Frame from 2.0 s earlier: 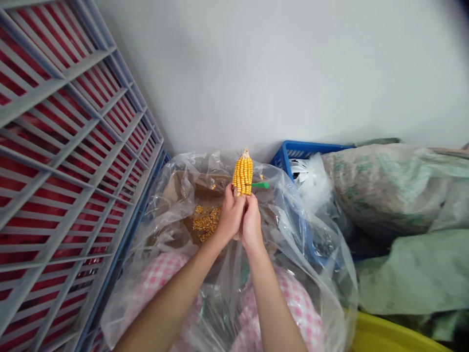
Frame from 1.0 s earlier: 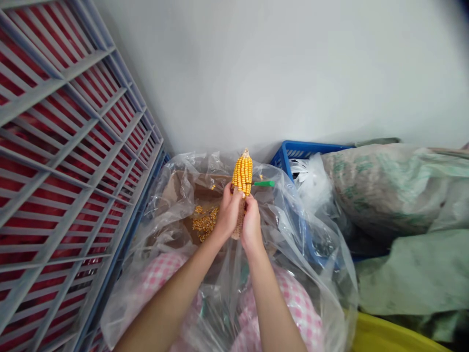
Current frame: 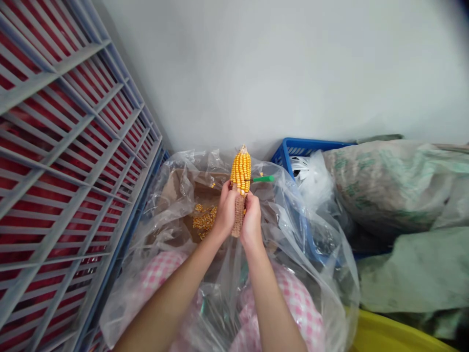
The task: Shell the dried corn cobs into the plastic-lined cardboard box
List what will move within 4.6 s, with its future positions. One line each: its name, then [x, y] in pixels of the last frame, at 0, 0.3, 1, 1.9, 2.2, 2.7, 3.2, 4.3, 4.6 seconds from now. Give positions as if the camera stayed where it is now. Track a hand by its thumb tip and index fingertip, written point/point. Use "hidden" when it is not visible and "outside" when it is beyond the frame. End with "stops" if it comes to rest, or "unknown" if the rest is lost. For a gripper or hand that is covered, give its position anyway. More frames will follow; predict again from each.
left hand: [237, 194]/[239, 182] [238, 191]/[238, 182] [238, 191]/[240, 181] [242, 192]/[236, 176] [236, 193]/[235, 178] [238, 188]/[237, 177] [241, 185]/[238, 177] [237, 189]/[233, 180] [241, 192]/[233, 180]

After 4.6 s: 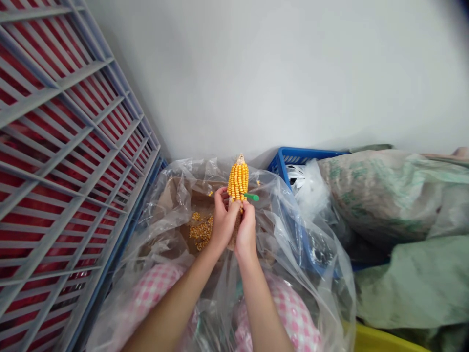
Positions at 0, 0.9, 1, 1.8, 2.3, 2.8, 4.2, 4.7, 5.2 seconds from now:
dried corn cob: [237, 199] [235, 201] [235, 200] [219, 194] [212, 202] [205, 216] [239, 192] [241, 201] [229, 211]
green-handled shelling tool: [250, 197] [246, 200] [251, 200] [207, 207] [235, 222] [215, 220] [258, 199] [248, 216] [244, 218]
left hand: [237, 201]/[230, 190] [233, 205]/[229, 192] [230, 199]/[227, 189] [213, 180]/[216, 178] [224, 189]/[211, 185] [219, 193]/[215, 193] [244, 206]/[244, 207] [234, 198]/[236, 213] [220, 204]/[231, 219]
right hand: [243, 203]/[233, 202] [242, 203]/[232, 203] [244, 200]/[231, 199] [227, 203]/[225, 195] [227, 220]/[221, 217] [216, 221]/[217, 227] [270, 204]/[261, 207] [250, 215]/[248, 228] [238, 217]/[233, 223]

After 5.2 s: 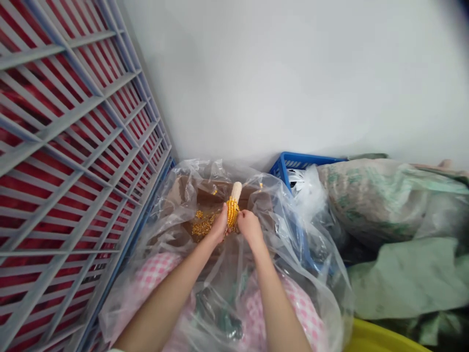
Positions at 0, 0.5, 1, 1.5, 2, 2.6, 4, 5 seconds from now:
dried corn cob: [233, 207] [237, 200] [235, 195] [240, 195] [243, 197] [238, 203] [246, 192] [240, 199]
green-handled shelling tool: [248, 213] [245, 215] [245, 214] [250, 213] [251, 213] hidden [255, 205] hidden
left hand: [226, 200]/[235, 215] [231, 196]/[236, 208] [230, 194]/[233, 205] [234, 195]/[235, 207] [237, 197]/[236, 208] [234, 203]/[231, 213] [241, 197]/[240, 202] [240, 203]/[233, 206]
right hand: [242, 213]/[237, 219] [247, 212]/[244, 220] [247, 208]/[246, 219] [250, 208]/[248, 220] [253, 209]/[251, 221] [245, 212]/[242, 219] [256, 204]/[253, 214] [248, 207]/[243, 212]

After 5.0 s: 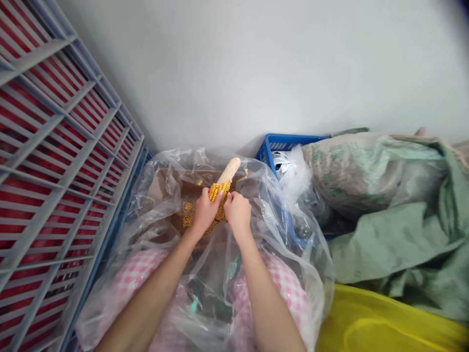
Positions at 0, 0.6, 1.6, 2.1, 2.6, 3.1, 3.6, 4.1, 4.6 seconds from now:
dried corn cob: [221, 188] [213, 182] [222, 190] [214, 190] [214, 189] [215, 189] [218, 190] [216, 186] [217, 186]
green-handled shelling tool: hidden hidden [231, 199] [227, 196] [222, 192] [225, 196] [227, 196] [230, 196] [241, 196]
left hand: [221, 192]/[215, 197] [217, 190]/[216, 188] [223, 194]/[219, 200] [211, 189]/[212, 198] [207, 182]/[216, 196] [216, 191]/[211, 197] [215, 191]/[215, 199] [213, 185]/[215, 194] [212, 183]/[216, 193]
right hand: [230, 195]/[227, 201] [225, 188]/[225, 195] [233, 197]/[230, 208] [222, 198]/[218, 205] [223, 189]/[220, 200] [226, 198]/[226, 204] [229, 192]/[224, 201] [229, 193]/[226, 205] [235, 191]/[233, 186]

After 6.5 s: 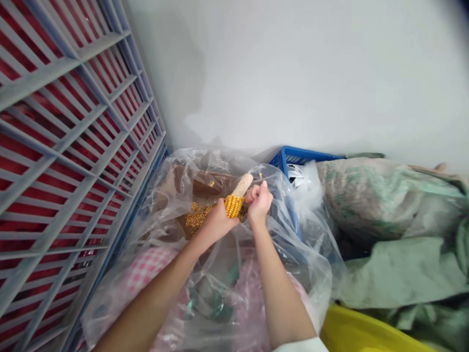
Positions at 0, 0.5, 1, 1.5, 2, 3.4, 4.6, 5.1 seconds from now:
dried corn cob: hidden hidden [234, 199] [233, 196] [246, 195] [250, 209] [246, 202] [234, 197]
green-handled shelling tool: [255, 197] [255, 195] [254, 196] [258, 197] [267, 193] [267, 194] [269, 203] [287, 205]
right hand: [282, 181]/[270, 205] [286, 179]/[270, 201] [282, 179]/[267, 202] [287, 178]/[270, 199] [253, 186]/[255, 181] [254, 184]/[253, 193] [281, 173]/[269, 184] [296, 187]/[295, 203]

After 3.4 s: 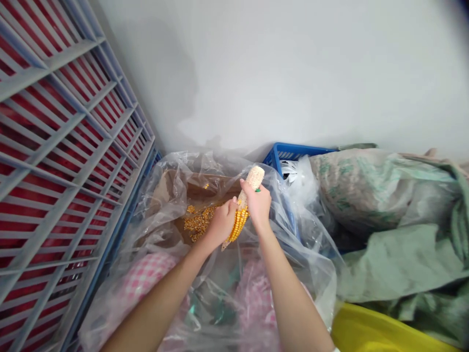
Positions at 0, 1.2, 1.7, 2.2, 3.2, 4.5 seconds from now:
dried corn cob: [241, 207] [235, 200] [222, 196] [225, 197] [226, 193] [225, 184]
green-handled shelling tool: [257, 191] [258, 199] [273, 200] [276, 201] [264, 205] [248, 218]
left hand: [234, 199]/[239, 211] [242, 198]/[241, 196] [223, 187]/[227, 192] [227, 188]/[229, 194] [232, 193]/[232, 193] [236, 202]/[230, 191]
right hand: [243, 181]/[244, 191] [268, 168]/[257, 181] [281, 181]/[282, 197] [282, 182]/[284, 198] [263, 186]/[267, 198] [246, 196]/[250, 208]

